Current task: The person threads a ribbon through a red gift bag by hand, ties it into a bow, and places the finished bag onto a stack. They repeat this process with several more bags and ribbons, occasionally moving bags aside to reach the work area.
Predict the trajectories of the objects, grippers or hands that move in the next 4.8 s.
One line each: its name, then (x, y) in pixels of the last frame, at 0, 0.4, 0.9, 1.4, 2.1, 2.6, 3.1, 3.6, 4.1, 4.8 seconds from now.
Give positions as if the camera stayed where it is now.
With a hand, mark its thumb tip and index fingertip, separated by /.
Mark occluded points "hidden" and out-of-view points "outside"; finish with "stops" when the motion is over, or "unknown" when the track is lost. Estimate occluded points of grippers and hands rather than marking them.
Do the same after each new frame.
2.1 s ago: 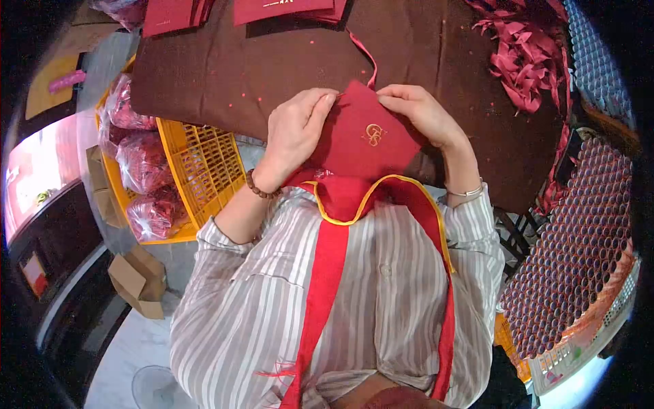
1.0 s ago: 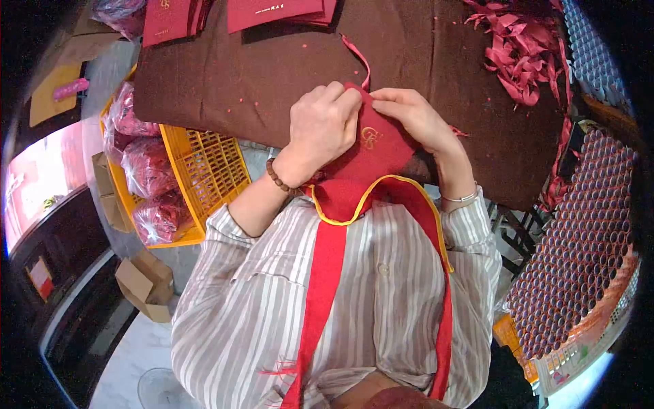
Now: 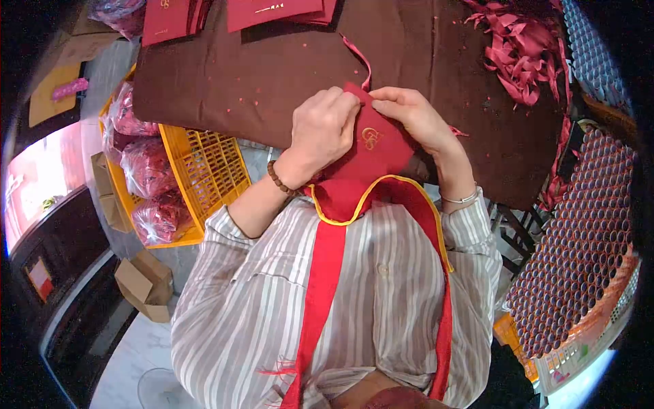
red gift bag with gold logo: (367, 140) (368, 141) (368, 141) (368, 139) (368, 140) (369, 145) (367, 144) (357, 146) (346, 150) (348, 149)
red satin ribbon: hidden hidden hidden hidden hidden hidden hidden (347, 115) (328, 133) (351, 107)
left hand: (354, 109)/(352, 109) (357, 108)/(354, 106) (361, 103)/(354, 102) (356, 104)/(354, 102) (361, 106)/(353, 105) (359, 115)/(357, 113) (365, 110)/(359, 105) (357, 89)/(352, 83) (352, 109)/(343, 106) (366, 51)/(365, 61)
right hand: (374, 104)/(362, 101) (372, 105)/(362, 103) (373, 105)/(365, 100) (379, 104)/(367, 101) (377, 107)/(366, 103) (378, 107)/(371, 99) (378, 105)/(372, 97) (373, 112)/(373, 98) (358, 127)/(363, 113) (360, 124)/(357, 109)

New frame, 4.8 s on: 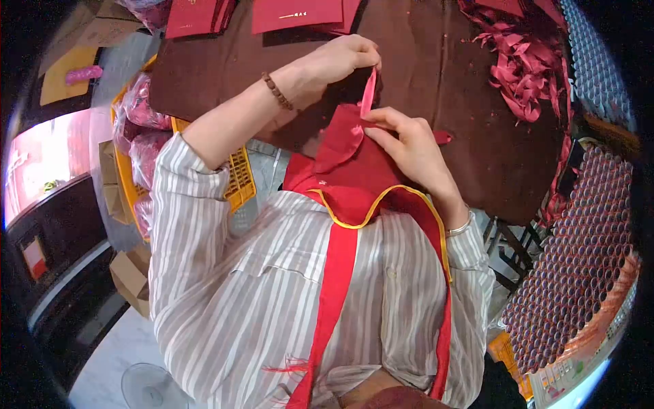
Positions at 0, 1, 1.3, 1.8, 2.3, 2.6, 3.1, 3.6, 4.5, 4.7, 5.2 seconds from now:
red gift bag with gold logo: (358, 153) (389, 146) (374, 145) (370, 144) (371, 145) (371, 143) (391, 147) (387, 137) (381, 153) stops
red satin ribbon: (363, 115) (367, 136) (345, 133) (392, 181) (418, 136) (416, 140) (426, 167) (372, 157) (361, 121) (357, 118) (338, 117)
left hand: (380, 63)/(379, 72) (359, 144)/(363, 109) (325, 111)/(333, 75) (342, 152)/(373, 139) (329, 124)/(323, 92) (345, 120)/(344, 92) (386, 149)/(398, 122) (382, 166)/(389, 146) (372, 143)/(372, 137) (370, 139)/(369, 135) (388, 135)/(387, 130)
right hand: (371, 130)/(368, 116) (331, 190)/(326, 161) (356, 178)/(348, 177) (423, 203)/(416, 192) (471, 181)/(472, 174) (470, 176)/(467, 171) (441, 173)/(446, 169) (391, 165)/(385, 157) (411, 143)/(414, 128) (411, 148)/(409, 138) (415, 129)/(398, 131)

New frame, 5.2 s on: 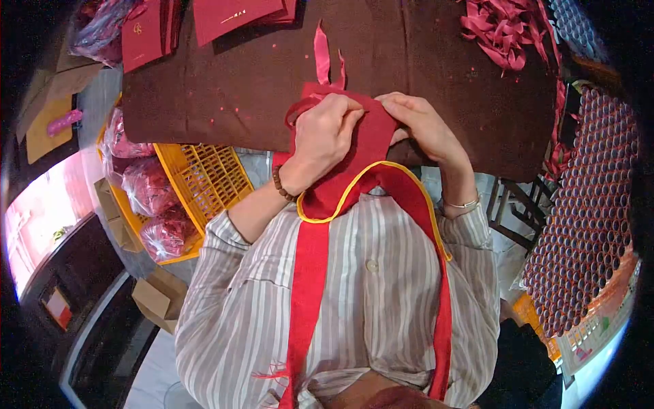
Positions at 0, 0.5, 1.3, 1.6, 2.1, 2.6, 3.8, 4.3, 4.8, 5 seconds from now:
red gift bag with gold logo: (353, 135) (359, 138) (354, 135) (353, 135) (356, 136) (355, 147) (325, 156) (328, 143) stops
red satin ribbon: (300, 107) (302, 107) (309, 107) (313, 107) (305, 111) (368, 118) (344, 135) (354, 111) (342, 121) (338, 124)
left hand: (358, 113)/(356, 108) (363, 114)/(360, 110) (367, 123)/(367, 119) (367, 129)/(365, 128) (371, 129)/(370, 120) (361, 108)/(359, 103) (370, 72)/(362, 71) (418, 1)/(417, 0) (328, 91)/(309, 86) (325, 96)/(316, 85)
right hand: (387, 101)/(370, 106) (383, 106)/(371, 109) (384, 121)/(388, 114) (385, 123)/(389, 115) (384, 124)/(382, 116) (374, 135)/(376, 119) (357, 141)/(360, 128) (362, 127)/(368, 120) (362, 143)/(367, 128) (360, 146)/(364, 131)

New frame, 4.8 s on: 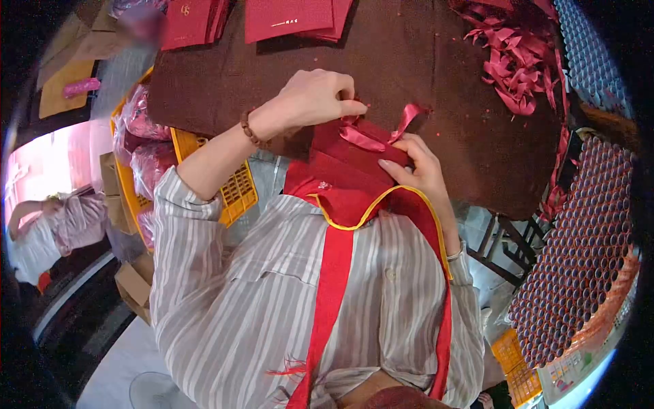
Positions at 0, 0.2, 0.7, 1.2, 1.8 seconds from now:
red gift bag with gold logo: (355, 155) (354, 158) (347, 143) (341, 139) (366, 99)
red satin ribbon: (368, 140) (363, 143) (368, 122) (364, 119) (399, 75)
left hand: (362, 111)/(343, 103) (357, 114)/(350, 104) (339, 61)/(338, 67) (322, 41)/(318, 49) (322, 95)/(333, 90)
right hand: (384, 163)/(390, 150) (381, 165)/(387, 152) (378, 165)/(387, 148) (369, 161)/(383, 141) (398, 118)/(421, 92)

